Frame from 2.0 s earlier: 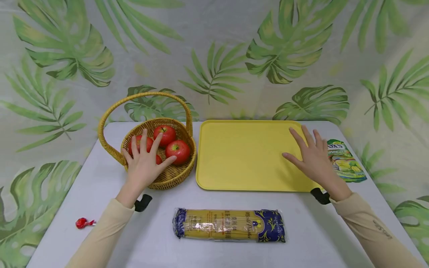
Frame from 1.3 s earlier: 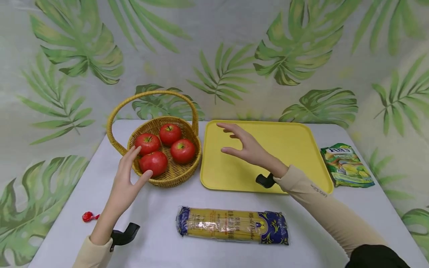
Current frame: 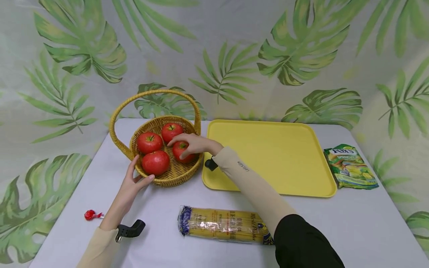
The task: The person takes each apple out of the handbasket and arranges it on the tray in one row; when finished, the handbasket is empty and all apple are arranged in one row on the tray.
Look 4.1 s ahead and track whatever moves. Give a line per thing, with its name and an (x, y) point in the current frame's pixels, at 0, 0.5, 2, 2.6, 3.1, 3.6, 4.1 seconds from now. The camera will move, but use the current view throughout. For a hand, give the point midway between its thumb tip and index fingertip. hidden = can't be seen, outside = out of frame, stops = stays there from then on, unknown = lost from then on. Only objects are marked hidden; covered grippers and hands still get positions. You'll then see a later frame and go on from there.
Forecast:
red apple: (184, 151) (182, 152) (216, 134) (222, 143) (219, 145) stops
right hand: (178, 152) (180, 155) (214, 132) (220, 140) (217, 143) (216, 134) (176, 145)

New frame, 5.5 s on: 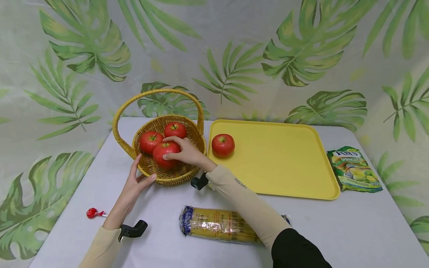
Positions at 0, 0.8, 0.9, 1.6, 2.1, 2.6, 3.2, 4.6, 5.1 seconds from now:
red apple: (167, 155) (209, 136) (218, 134) (251, 145) stops
right hand: (167, 148) (211, 132) (221, 131) (253, 141) (253, 145) (254, 142) (210, 135) (175, 129) (174, 131)

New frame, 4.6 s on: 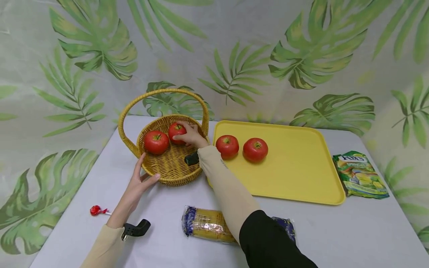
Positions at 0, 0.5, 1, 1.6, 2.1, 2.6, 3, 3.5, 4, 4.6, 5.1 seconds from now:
red apple: (178, 133) (178, 134) (176, 130) (186, 136) (226, 141) (276, 138) (287, 144) (286, 152) stops
right hand: (179, 129) (179, 131) (176, 126) (186, 133) (227, 137) (277, 133) (288, 140) (287, 149) (288, 149) (275, 139) (219, 141)

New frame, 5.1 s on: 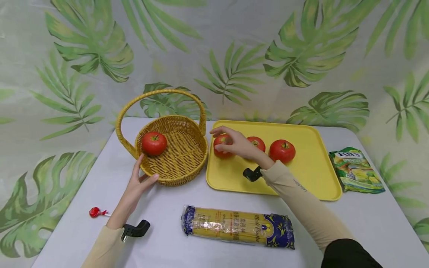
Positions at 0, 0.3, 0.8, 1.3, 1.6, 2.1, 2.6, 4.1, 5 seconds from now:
red apple: (154, 144) (154, 144) (154, 144) (154, 144) (154, 143) (154, 144) (153, 146) (202, 144) (283, 140)
right hand: (216, 140) (188, 137) (168, 133) (164, 137) (159, 140) (158, 140) (157, 142) (206, 139) (288, 135)

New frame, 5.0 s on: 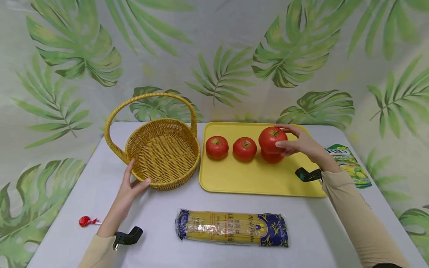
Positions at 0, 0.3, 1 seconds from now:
red apple: (273, 140) (291, 142) (303, 153)
right hand: (278, 135) (297, 137) (308, 148)

